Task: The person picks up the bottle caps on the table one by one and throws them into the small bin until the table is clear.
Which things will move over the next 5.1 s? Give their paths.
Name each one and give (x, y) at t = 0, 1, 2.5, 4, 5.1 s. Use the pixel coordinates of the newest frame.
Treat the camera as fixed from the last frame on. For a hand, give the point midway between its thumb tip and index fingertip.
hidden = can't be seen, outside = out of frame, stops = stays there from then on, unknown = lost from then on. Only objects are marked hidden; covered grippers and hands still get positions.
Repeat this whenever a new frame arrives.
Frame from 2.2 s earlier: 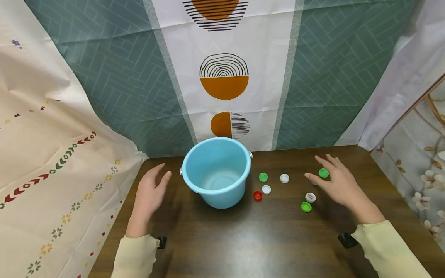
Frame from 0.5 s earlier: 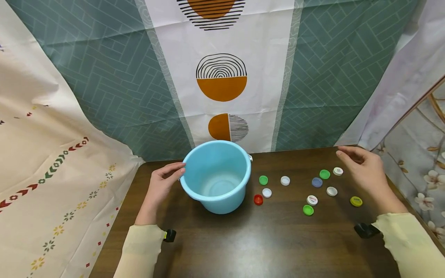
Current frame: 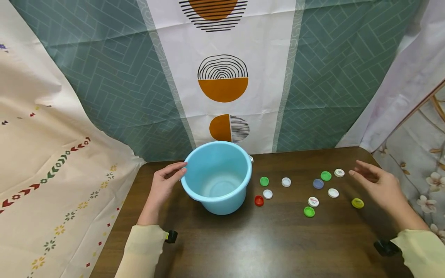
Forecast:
yellow bottle cap: (357, 203) (358, 204) (349, 185) (296, 145) (246, 143)
right hand: (354, 167) (354, 204) (347, 187) (291, 148) (241, 144)

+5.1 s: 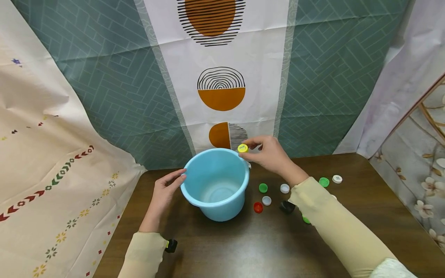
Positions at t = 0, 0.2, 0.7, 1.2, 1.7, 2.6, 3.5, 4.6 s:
yellow bottle cap: (243, 148) (236, 151) (224, 157) (216, 162) (211, 165) (234, 187) stops
right hand: (238, 150) (231, 153) (220, 161) (212, 166) (207, 169) (209, 166) (249, 147) (339, 157)

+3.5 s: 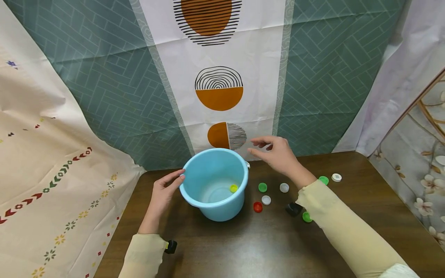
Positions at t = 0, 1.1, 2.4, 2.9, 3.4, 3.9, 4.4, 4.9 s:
right hand: (248, 147) (338, 156) (334, 180) (333, 178) (333, 178) (335, 178) (337, 178) (335, 171)

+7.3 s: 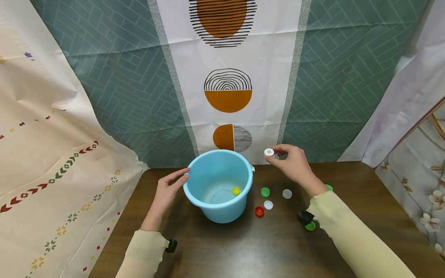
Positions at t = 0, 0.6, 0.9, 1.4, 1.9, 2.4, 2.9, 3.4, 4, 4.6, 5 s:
white printed bottle cap: (269, 152) (247, 152) (237, 154) (225, 157) (218, 162) (214, 164) hidden hidden hidden hidden hidden
right hand: (266, 154) (243, 154) (233, 156) (222, 159) (214, 164) (210, 167) (211, 166) (221, 160) (259, 151) (306, 153) (325, 164)

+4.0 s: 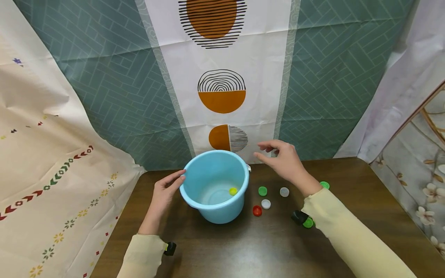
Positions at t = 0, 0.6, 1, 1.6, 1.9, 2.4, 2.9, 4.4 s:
green bottle cap: (325, 185) (325, 185) (325, 185) (325, 185) (324, 186) (323, 186) (323, 186) (321, 177)
right hand: (254, 151) (300, 151) (320, 162) (329, 181) (324, 186) (322, 189) (321, 189) (321, 178)

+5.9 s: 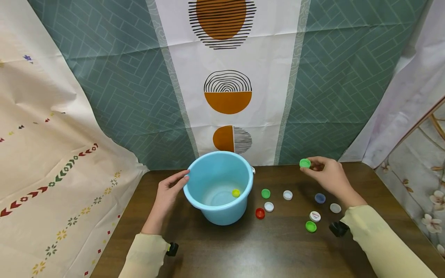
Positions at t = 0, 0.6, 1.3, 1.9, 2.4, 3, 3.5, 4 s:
green bottle cap: (305, 163) (292, 158) (275, 154) (262, 152) (251, 152) (234, 157) (224, 164) (218, 169)
right hand: (302, 165) (289, 159) (273, 155) (259, 154) (248, 154) (230, 160) (220, 167) (215, 172)

